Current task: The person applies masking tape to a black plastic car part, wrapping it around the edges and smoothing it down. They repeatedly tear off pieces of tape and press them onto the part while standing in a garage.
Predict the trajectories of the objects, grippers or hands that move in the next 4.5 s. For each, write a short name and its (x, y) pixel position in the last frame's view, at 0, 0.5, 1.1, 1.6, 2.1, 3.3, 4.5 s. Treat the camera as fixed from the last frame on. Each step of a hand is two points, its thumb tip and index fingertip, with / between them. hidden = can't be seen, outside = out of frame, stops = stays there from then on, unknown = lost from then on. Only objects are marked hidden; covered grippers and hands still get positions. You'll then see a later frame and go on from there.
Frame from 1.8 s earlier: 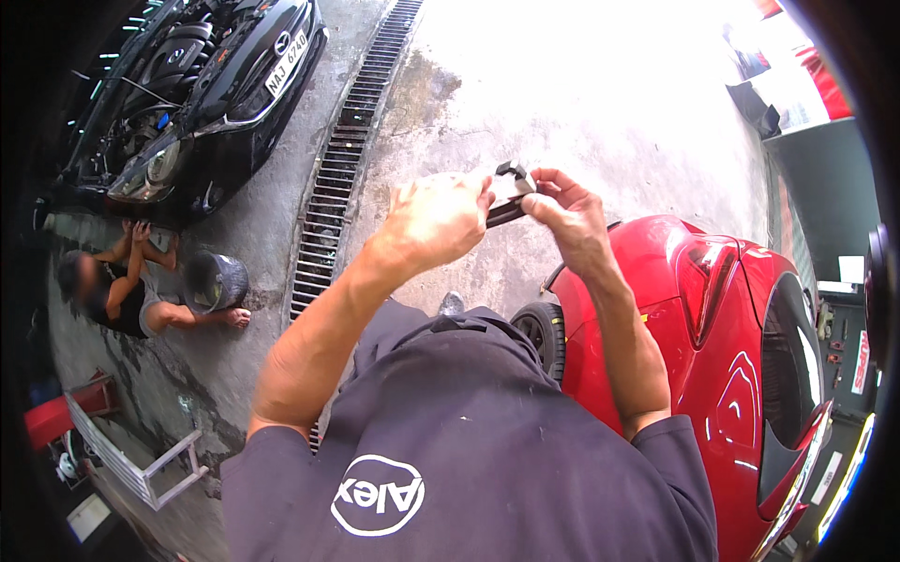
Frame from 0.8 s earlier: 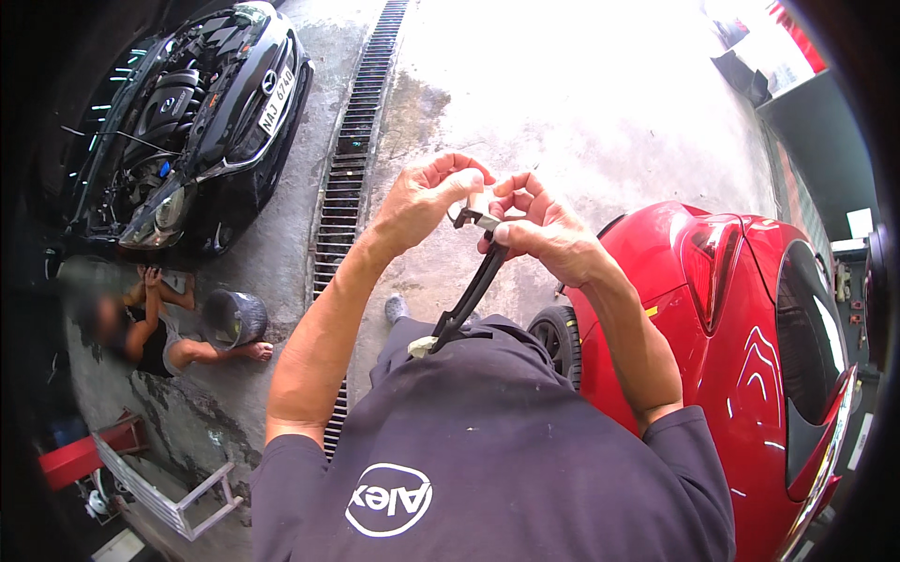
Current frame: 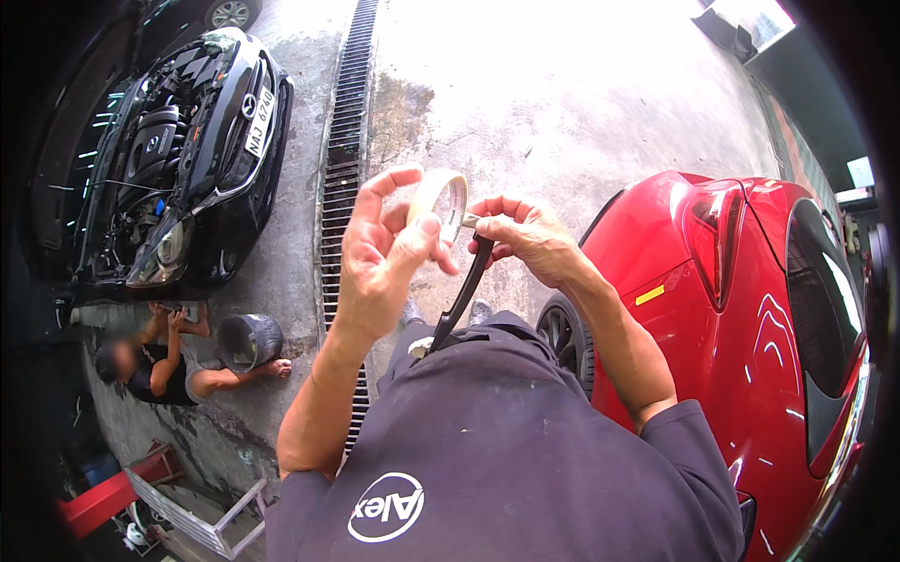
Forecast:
black plastic car door handle: (467, 291) (454, 276) (444, 304) (486, 297) (482, 330) (458, 275) (433, 289)
roll of masking tape: (437, 211) (431, 254) (414, 248) (403, 244) (410, 203) (429, 274) (381, 235)
left hand: (425, 216)/(418, 171) (428, 253)/(423, 230) (439, 240)/(438, 254) (440, 248)/(433, 228) (407, 195)/(391, 160) (433, 227)/(447, 239) (420, 230)/(415, 217)
right hand: (477, 222)/(471, 216) (465, 222)/(460, 214) (465, 228)/(448, 226) (456, 225)/(450, 227) (448, 255)/(451, 249) (449, 209)/(448, 198) (429, 228)/(423, 210)

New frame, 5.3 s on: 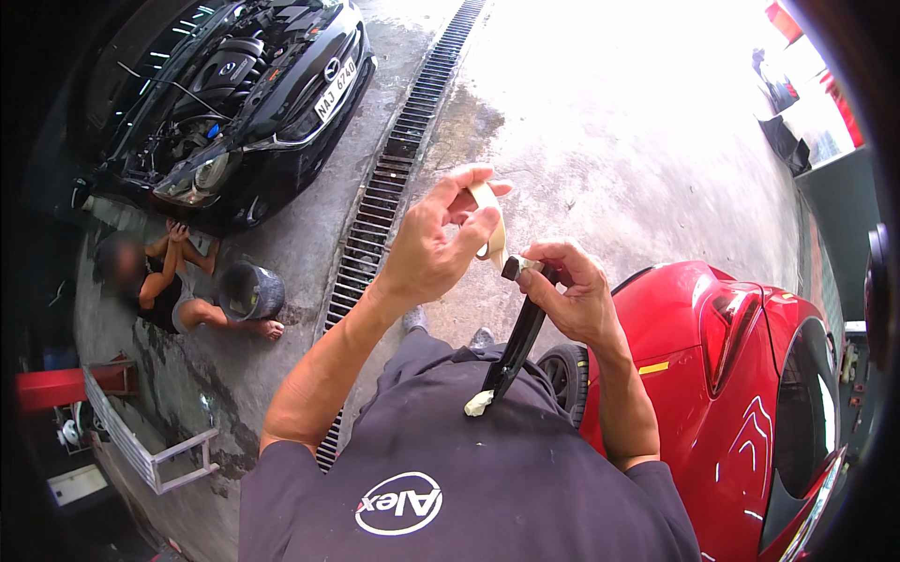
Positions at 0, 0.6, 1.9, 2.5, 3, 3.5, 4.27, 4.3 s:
black plastic car door handle: (523, 334) (500, 321) (496, 305) (518, 325) (551, 353) (529, 355) (520, 359) (521, 360)
roll of masking tape: (487, 221) (505, 182) hidden (476, 231) (486, 210) (493, 208) (503, 220) (508, 223)
left hand: (491, 218)/(488, 172) (511, 187)/(485, 128) (501, 243)/(490, 244) (503, 258)/(511, 239) (501, 260)/(522, 244) (492, 253)/(525, 233) (475, 272)/(526, 234) (478, 272)/(529, 237)
right hand: (519, 279)/(521, 257) (507, 266)/(508, 253) (519, 240)/(510, 222) (521, 257)/(518, 233) (527, 287)/(523, 258) (515, 295)/(514, 263) (517, 286)/(506, 282) (519, 284)/(507, 281)

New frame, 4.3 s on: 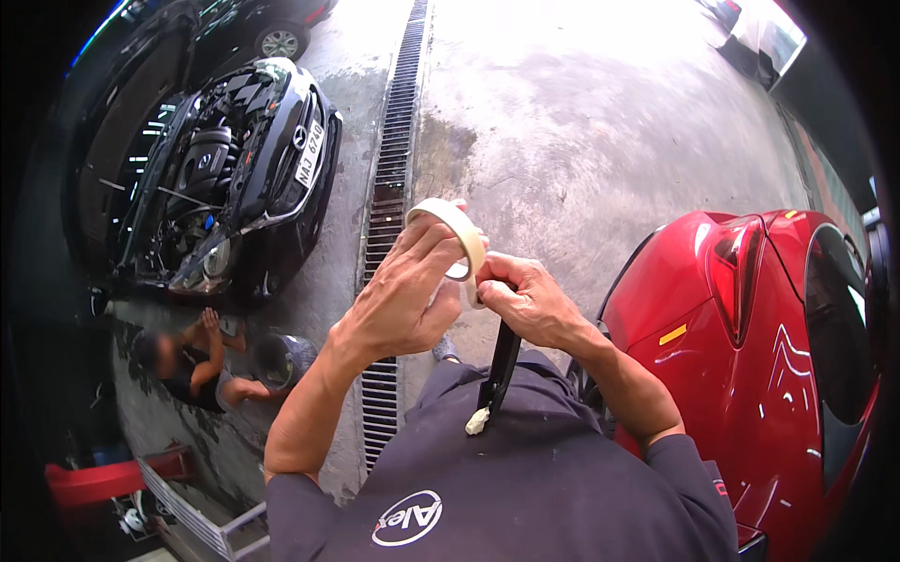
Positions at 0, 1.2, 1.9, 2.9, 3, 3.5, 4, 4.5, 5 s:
black plastic car door handle: (502, 358) (466, 336) (482, 276) (443, 268) (448, 263) (433, 295) (448, 313) (453, 259) (415, 237)
roll of masking tape: (446, 239) (447, 216) (452, 279) (450, 355) (450, 358) (435, 358) (451, 362) (434, 359) (415, 355)
left hand: (433, 290)/(470, 245) (452, 252)/(465, 228) (449, 298)/(448, 280) (447, 301)/(460, 314) (447, 304)/(460, 316) (436, 320)/(441, 323) (456, 332)/(458, 335) (461, 304)/(461, 307) (389, 315)/(382, 305)
right hand: (478, 290)/(473, 289) (466, 293)/(460, 273) (469, 275)/(468, 248) (466, 310)/(449, 286) (464, 315)/(451, 296) (455, 340)/(446, 309) (458, 323)/(456, 327) (459, 289)/(458, 295) (464, 233)/(447, 237)

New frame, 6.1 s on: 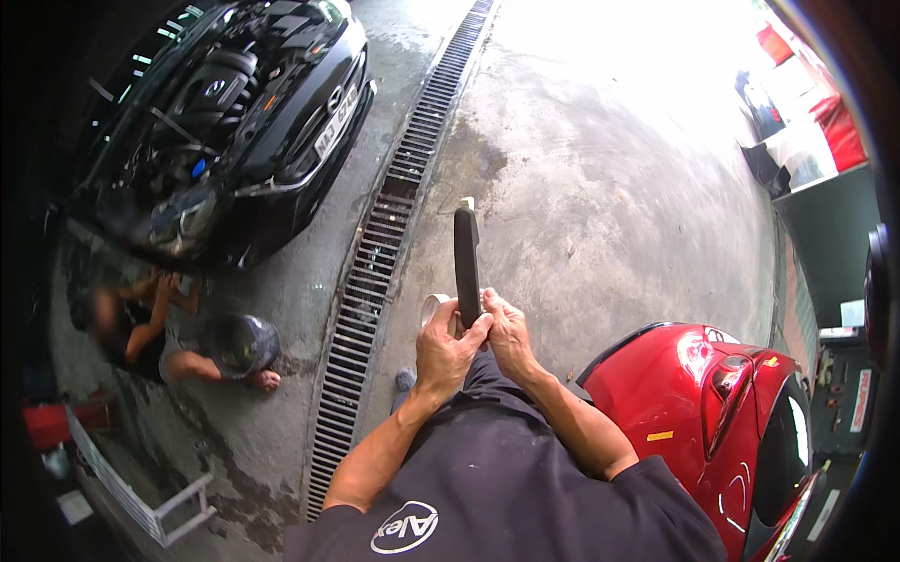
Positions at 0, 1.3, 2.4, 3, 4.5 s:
black plastic car door handle: (467, 264) (571, 98) (516, 197) (508, 462) outside
roll of masking tape: (437, 312) (535, 95) (539, 241) (548, 446) outside
left hand: (489, 318)/(476, 304) (563, 113)/(554, 102) (552, 200)/(535, 213) (528, 436)/(527, 441) outside
right hand: (491, 290)/(467, 294) (601, 166)/(599, 173) (470, 166)/(459, 175) (492, 375)/(487, 367) (196, 561)/(189, 559)

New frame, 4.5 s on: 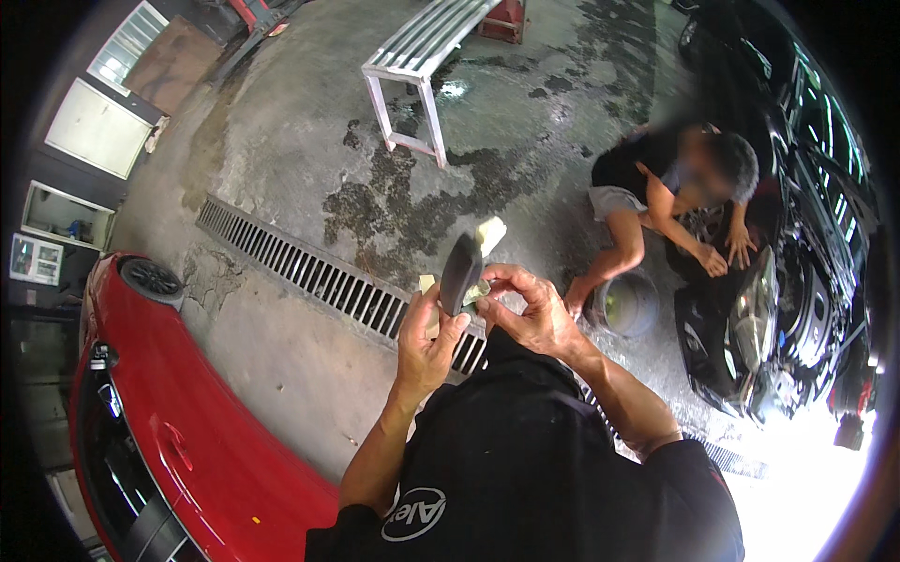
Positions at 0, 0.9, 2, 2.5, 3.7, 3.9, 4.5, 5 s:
black plastic car door handle: (461, 273) (414, 76) (464, 82) (463, 99) (433, 120) (433, 132) (429, 128) (436, 120)
roll of masking tape: (427, 288) (428, 65) (483, 62) (485, 72) (451, 88) (451, 93) hidden hidden
left hand: (462, 315)/(450, 285) (428, 81)/(438, 69) (461, 86)/(488, 59) (466, 77)/(504, 60) (459, 87)/(450, 97) (456, 92)/(448, 103) (465, 107)/(457, 118) (467, 108)/(463, 116)
right hand: (484, 306)/(481, 275) (437, 70)/(442, 66) (516, 66)/(506, 78) (493, 67)/(497, 77) (460, 101)/(477, 111) (468, 117)/(480, 123) (463, 122)/(479, 121) (473, 113)/(479, 114)

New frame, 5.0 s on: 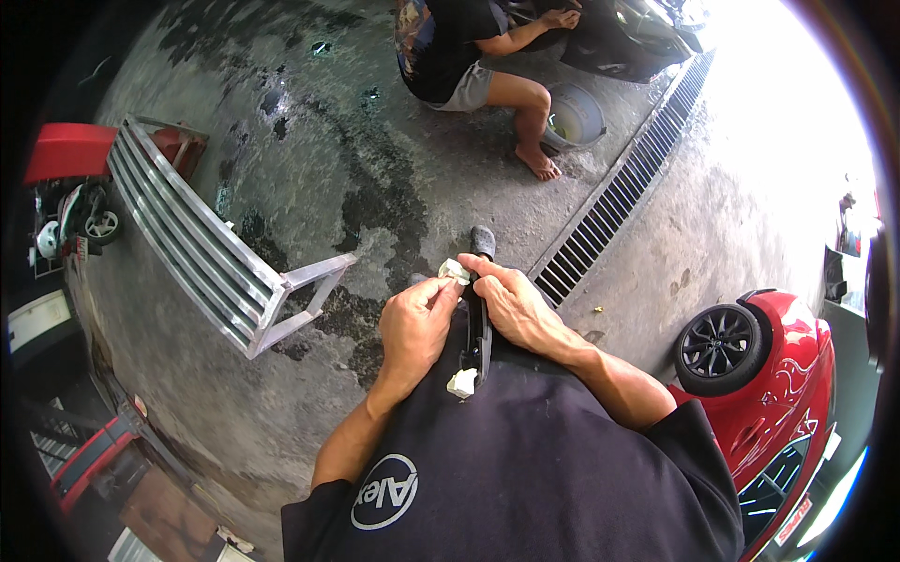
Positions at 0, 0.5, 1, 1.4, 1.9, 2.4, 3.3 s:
black plastic car door handle: (478, 330) (477, 330) (486, 316) (490, 308) (480, 297) (530, 275) (683, 324)
roll of masking tape: hidden hidden hidden hidden (403, 279) (418, 236) (690, 268)
left hand: (458, 282)/(452, 283) (459, 276)/(451, 280) (452, 277)/(447, 275) (450, 276)/(442, 272) (439, 280)/(434, 274) (456, 255)/(417, 196) (676, 291)/(685, 278)
right hand: (480, 280)/(456, 261) (468, 275)/(459, 265) (463, 258)/(452, 264) (459, 262)/(446, 267) (453, 268)/(443, 273) (495, 234)/(492, 221) (715, 306)/(705, 285)

